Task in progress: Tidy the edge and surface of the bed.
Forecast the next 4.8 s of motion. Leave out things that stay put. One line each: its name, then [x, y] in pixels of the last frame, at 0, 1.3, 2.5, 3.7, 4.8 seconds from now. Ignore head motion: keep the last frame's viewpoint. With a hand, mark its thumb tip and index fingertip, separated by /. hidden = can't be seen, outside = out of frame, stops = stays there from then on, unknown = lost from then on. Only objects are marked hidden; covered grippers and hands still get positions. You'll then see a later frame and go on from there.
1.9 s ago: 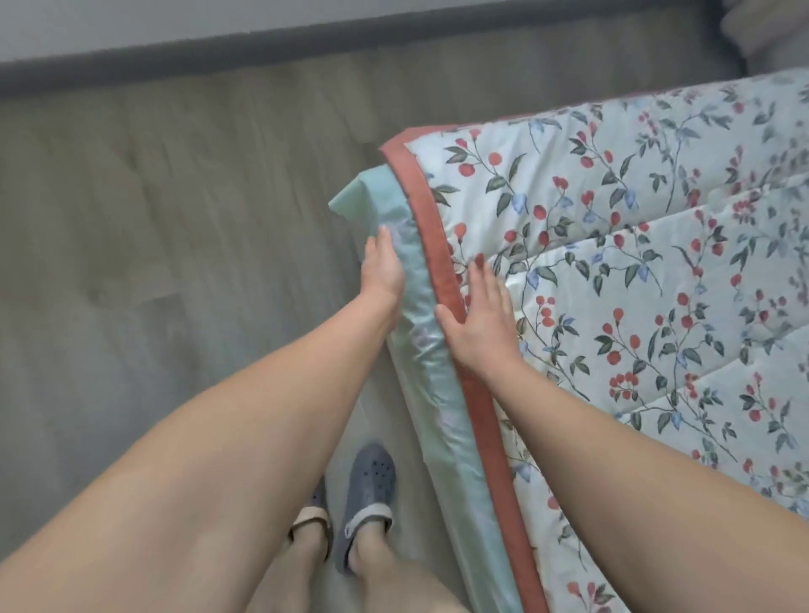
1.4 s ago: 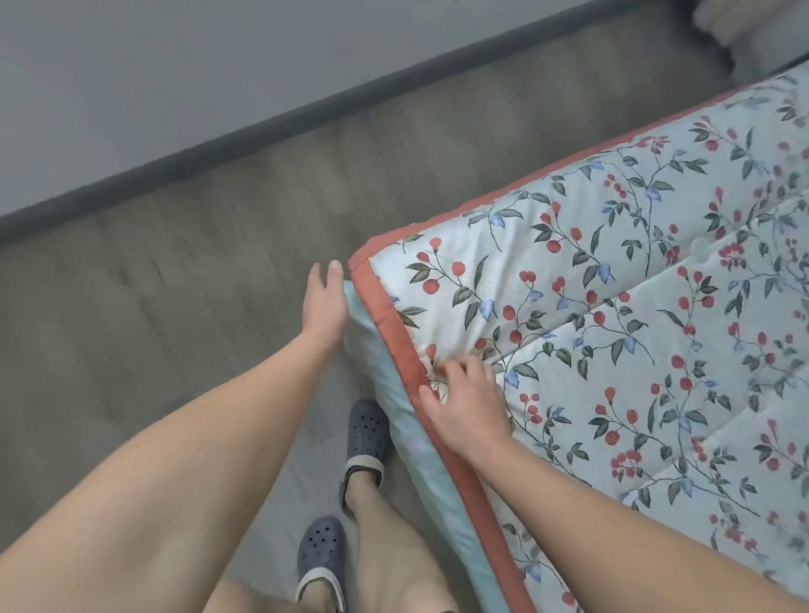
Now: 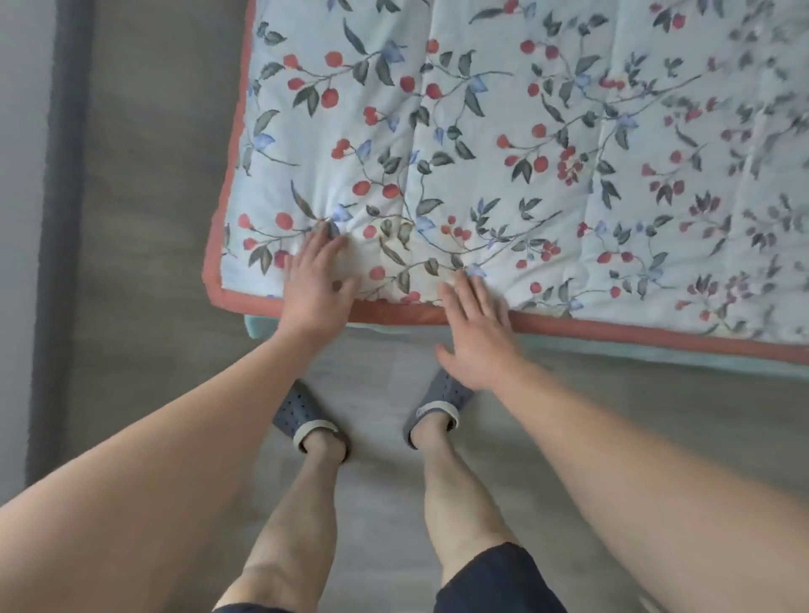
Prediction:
floral quilt with coral trim: [518, 164] [538, 233] [665, 208] outside outside
left hand: [353, 272]/[343, 232] [389, 323]/[385, 330] [653, 328]/[659, 276] outside outside
right hand: [439, 338]/[447, 277] [517, 325]/[511, 329] [686, 344]/[681, 342] outside/[807, 365] outside

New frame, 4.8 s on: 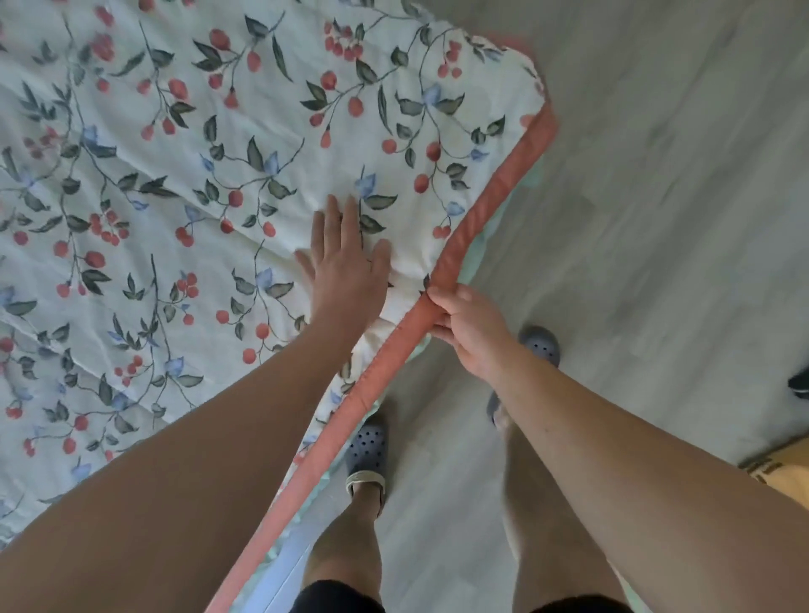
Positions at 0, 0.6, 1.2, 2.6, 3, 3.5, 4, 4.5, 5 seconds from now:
floral quilt with coral trim: [215, 215] [276, 126] [226, 61] [115, 116] [54, 117] outside outside outside outside
left hand: [379, 239]/[346, 197] [459, 115]/[402, 93] [449, 38]/[386, 49] outside outside outside outside outside outside
right hand: [430, 289]/[424, 289] [531, 149]/[522, 151] [577, 99]/[573, 113] outside outside outside outside outside outside

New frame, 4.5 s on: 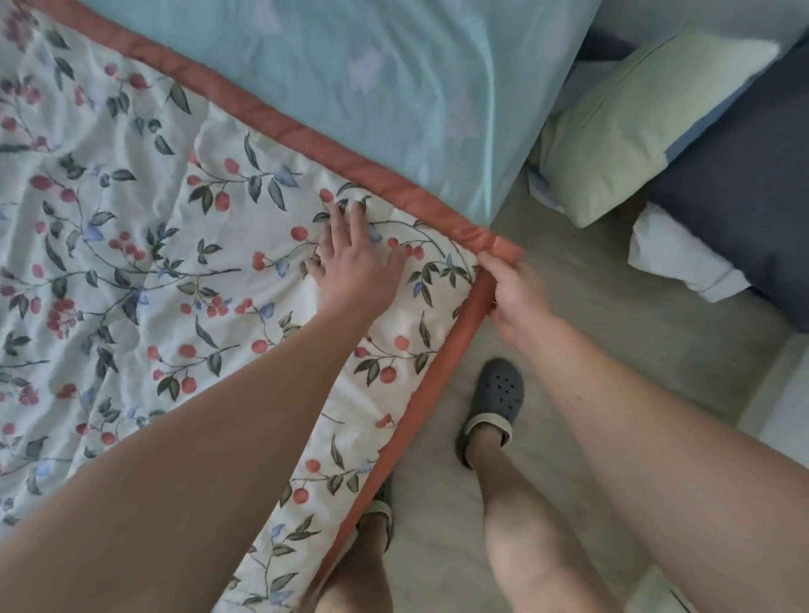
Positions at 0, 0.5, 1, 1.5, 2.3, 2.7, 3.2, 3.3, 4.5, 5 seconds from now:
floral quilt with coral trim: [164, 303] [183, 286] stops
mint green tree-print bed sheet: [379, 82] [379, 82] outside outside outside outside outside outside outside outside
left hand: [399, 242]/[351, 200] [452, 159]/[414, 109] [460, 120]/[423, 77] [497, 72]/[458, 23] outside outside [404, 1]/outside [408, 0]/outside outside outside
right hand: [475, 256]/[473, 253] [512, 154]/[503, 165] [547, 111]/[549, 116] [535, 15]/[595, 33] outside outside outside outside outside outside

